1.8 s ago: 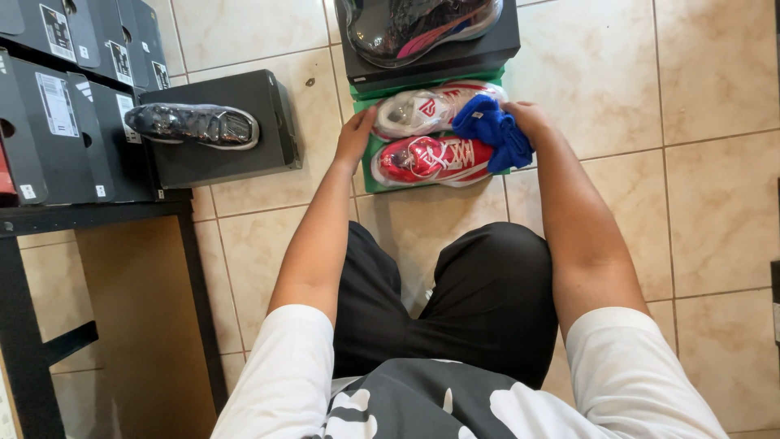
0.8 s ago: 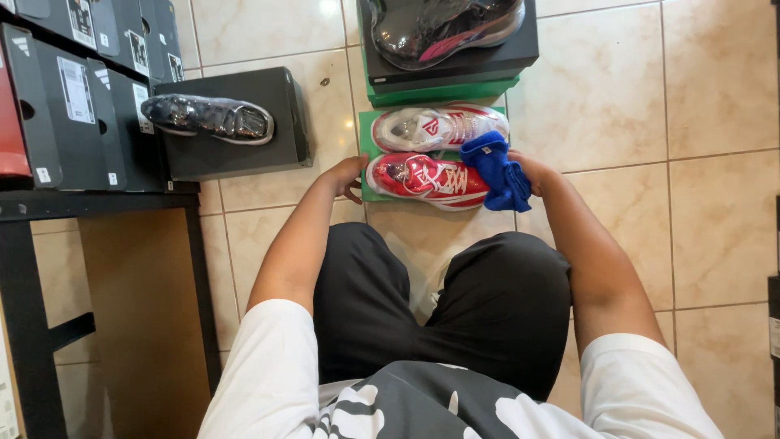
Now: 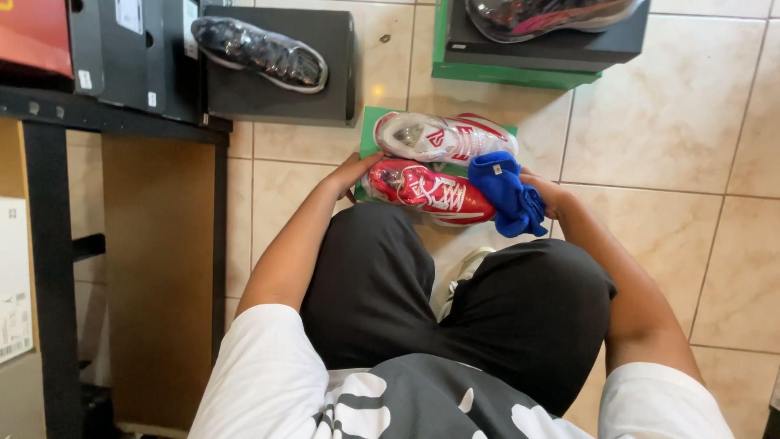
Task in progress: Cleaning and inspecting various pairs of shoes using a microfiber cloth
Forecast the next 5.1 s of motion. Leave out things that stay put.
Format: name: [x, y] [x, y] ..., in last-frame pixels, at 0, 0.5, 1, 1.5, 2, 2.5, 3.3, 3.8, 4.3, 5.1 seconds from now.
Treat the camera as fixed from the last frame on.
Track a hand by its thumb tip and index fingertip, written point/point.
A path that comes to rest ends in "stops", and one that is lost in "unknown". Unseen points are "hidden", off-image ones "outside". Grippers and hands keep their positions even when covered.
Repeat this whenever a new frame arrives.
blue microfiber cloth: [508, 194] [465, 214] [457, 210] [474, 244] outside outside hidden hidden hidden hidden
green shoebox: [436, 166] [398, 191] [385, 186] hidden hidden hidden hidden hidden hidden hidden
red sneaker with white laces: [429, 191] [388, 220] [378, 215] hidden hidden hidden hidden hidden hidden hidden
white sneaker with red accents: [442, 139] [399, 172] [385, 167] [378, 232] stops
left hand: [391, 151]/[371, 158] [345, 178]/[333, 178] [335, 176]/[325, 177] [299, 204]/[290, 208] outside outside unknown
right hand: [511, 176]/[510, 170] [467, 201]/[467, 196] [457, 199]/[457, 193] [485, 222]/[482, 216] [602, 425]/[613, 410] outside unknown

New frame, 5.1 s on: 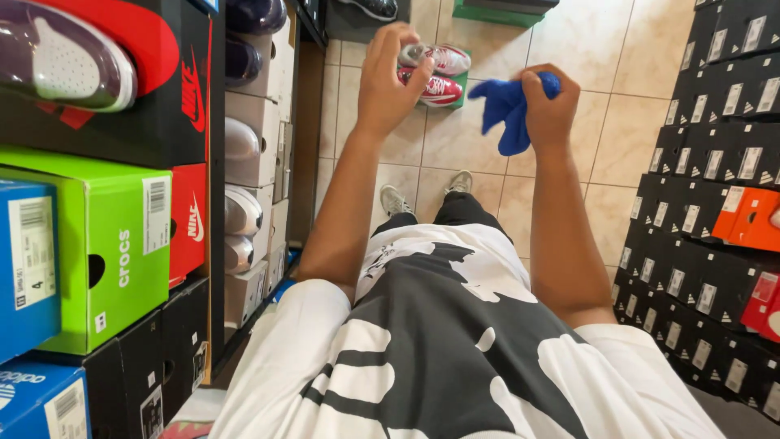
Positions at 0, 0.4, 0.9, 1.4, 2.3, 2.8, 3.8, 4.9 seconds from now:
blue microfiber cloth: [508, 110] [500, 120] [469, 75] [445, 92] [450, 102] [447, 106] [411, 104] [402, 101]
green shoebox: [431, 79] [431, 79] [431, 79] [431, 79] [431, 79] [413, 95] [383, 96] [368, 96]
red sneaker with white laces: [435, 89] [435, 89] [435, 89] [435, 89] [435, 89] [411, 101] [380, 104] [365, 104]
white sneaker with red accents: [436, 59] [436, 59] [436, 59] [436, 59] [436, 59] [417, 67] [380, 64] [372, 59]
left hand: [427, 63]/[417, 41] [413, 80]/[409, 53] [395, 45]/[388, 16] [406, 56]/[403, 30] [395, 73]/[383, 48] [388, 67]/[376, 54] [345, 93]/[333, 99] [345, 77]/[328, 86]
right hand: [528, 79]/[519, 80] [521, 96]/[523, 68] [474, 64]/[487, 38] [443, 75]/[466, 45] [445, 85]/[469, 61] [430, 91]/[450, 68] [402, 89]/[420, 70] [393, 84]/[408, 69]

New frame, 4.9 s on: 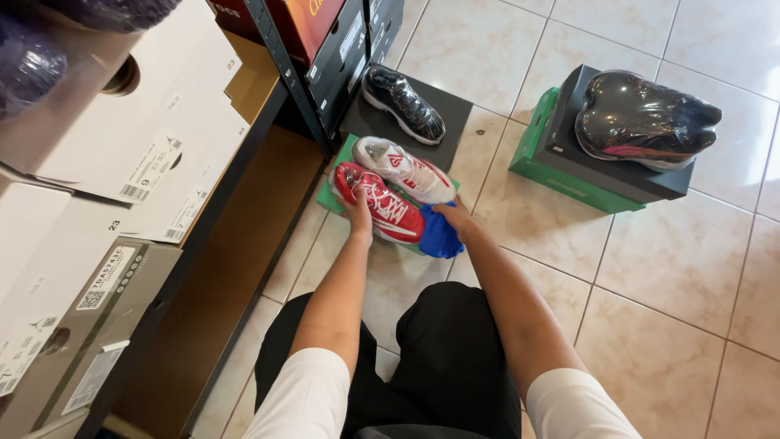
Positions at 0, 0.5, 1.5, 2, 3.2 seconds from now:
blue microfiber cloth: [439, 232] [437, 217] [440, 219] [468, 184] outside
green shoebox: [388, 193] [390, 176] [386, 182] [361, 165] [361, 165]
red sneaker with white laces: [379, 204] [383, 187] [373, 187] [355, 172] [355, 172]
white sneaker with red accents: [405, 169] [406, 154] [396, 157] [373, 136] [373, 136]
left hand: [360, 180]/[335, 194] [366, 167]/[343, 182] [383, 187]/[352, 185] [415, 165]/[402, 151] outside
right hand: [430, 205]/[453, 192] [430, 190]/[454, 179] [444, 192]/[455, 198] [519, 157]/[481, 155] outside

